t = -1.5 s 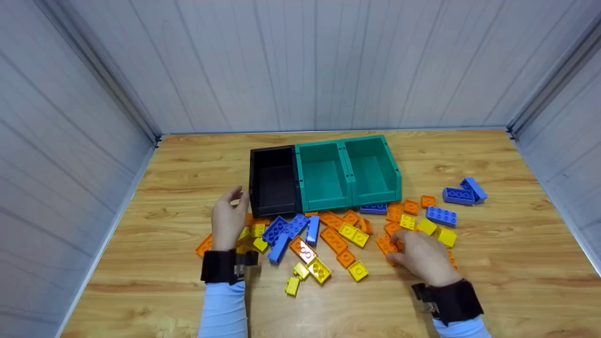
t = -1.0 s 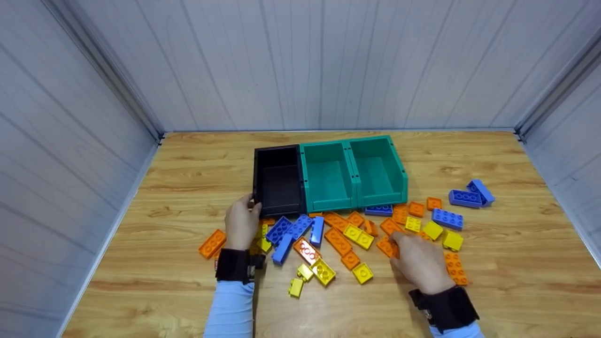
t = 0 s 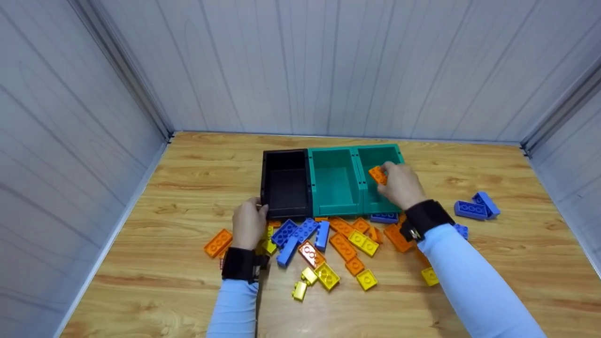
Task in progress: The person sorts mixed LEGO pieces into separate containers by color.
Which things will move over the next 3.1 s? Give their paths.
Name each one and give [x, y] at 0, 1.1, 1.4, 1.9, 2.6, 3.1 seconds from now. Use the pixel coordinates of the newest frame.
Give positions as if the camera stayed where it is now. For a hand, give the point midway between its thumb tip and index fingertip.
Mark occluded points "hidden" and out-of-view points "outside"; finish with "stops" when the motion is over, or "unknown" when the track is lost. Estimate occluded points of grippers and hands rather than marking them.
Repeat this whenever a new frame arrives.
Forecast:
long orange brick: [397, 238] [397, 238] [395, 235] [395, 237] [387, 176] [371, 183]
right hand: [377, 176] [394, 227] [388, 233] [391, 234] [381, 178] [369, 179]

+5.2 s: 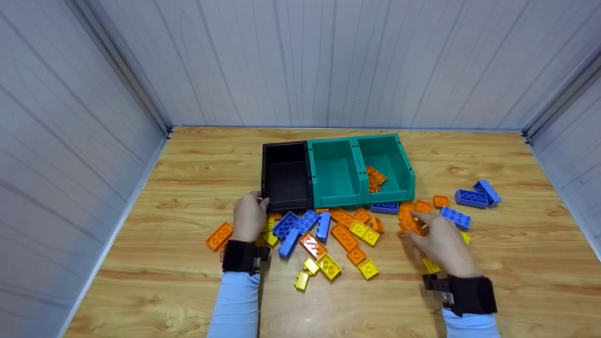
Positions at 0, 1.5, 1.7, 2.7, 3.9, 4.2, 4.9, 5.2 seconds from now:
square orange brick: [409, 225] [397, 182] stops
long orange brick: [406, 209] [406, 209] [406, 209] [406, 227] [400, 179] [385, 164] stops
right hand: [406, 221] [411, 187] [429, 209] [398, 229] [395, 182] [380, 165] [432, 212] [426, 208]

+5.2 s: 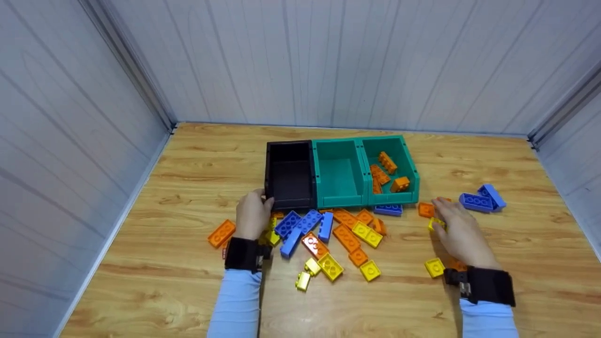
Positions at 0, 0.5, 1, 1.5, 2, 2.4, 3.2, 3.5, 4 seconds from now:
square orange brick: [426, 209] [422, 224] [421, 214] [397, 188] [389, 170] [389, 185] stops
left hand: [268, 193] [268, 192] [269, 192] [267, 191] [265, 191] [265, 191] [252, 196] [252, 222] [260, 249]
right hand: [430, 211] [414, 222] [416, 213] [389, 189] [381, 171] [402, 182] [403, 197] stops

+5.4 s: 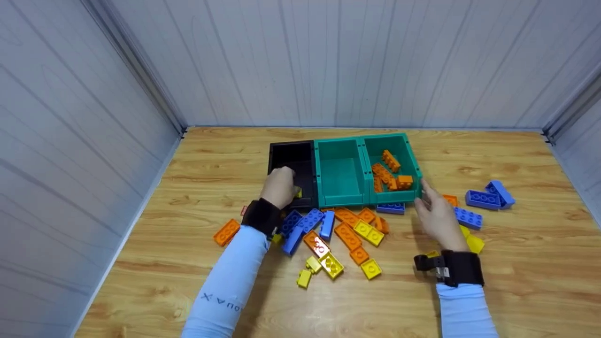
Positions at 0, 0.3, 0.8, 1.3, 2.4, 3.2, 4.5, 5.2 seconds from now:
small yellow brick: [277, 238] [277, 238] [277, 238] [277, 238] hidden [292, 200] [303, 192] [303, 192]
left hand: [294, 182] [299, 203] [319, 234] [317, 236] [276, 226] [292, 197] [259, 214] [260, 222]

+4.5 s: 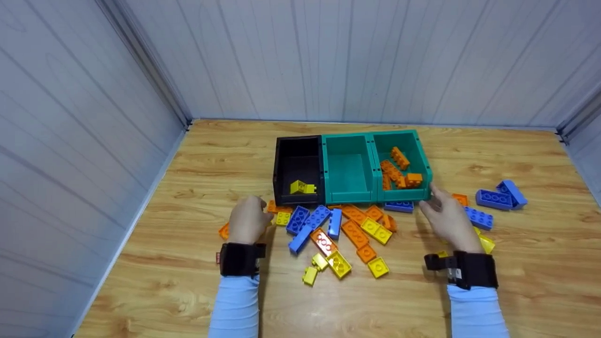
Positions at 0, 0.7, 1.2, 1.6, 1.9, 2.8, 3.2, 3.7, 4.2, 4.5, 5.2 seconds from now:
square yellow brick: [283, 219] [283, 219] hidden hidden hidden [286, 215] [290, 219] [290, 217] [295, 194] [305, 169] [307, 172]
left hand: [265, 209] [266, 217] [292, 187] [292, 186] [293, 186] [282, 215] [287, 219] [288, 218] [296, 191] [304, 167] [299, 172]

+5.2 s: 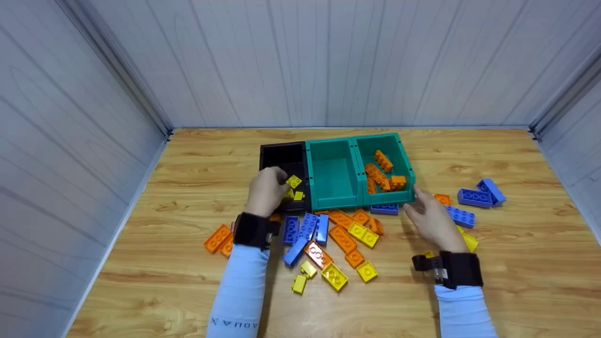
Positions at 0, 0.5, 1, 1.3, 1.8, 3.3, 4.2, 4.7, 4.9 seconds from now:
rectangular yellow brick: [334, 277] [334, 277] [340, 287] [341, 285] [299, 202] [291, 182] stops
left hand: [284, 180] [346, 257] [338, 274] [335, 271] [297, 201] [259, 181] stops
right hand: [407, 193] [407, 192] [406, 192] [406, 192] [406, 192] [406, 190] [306, 256] [302, 272] [304, 275]

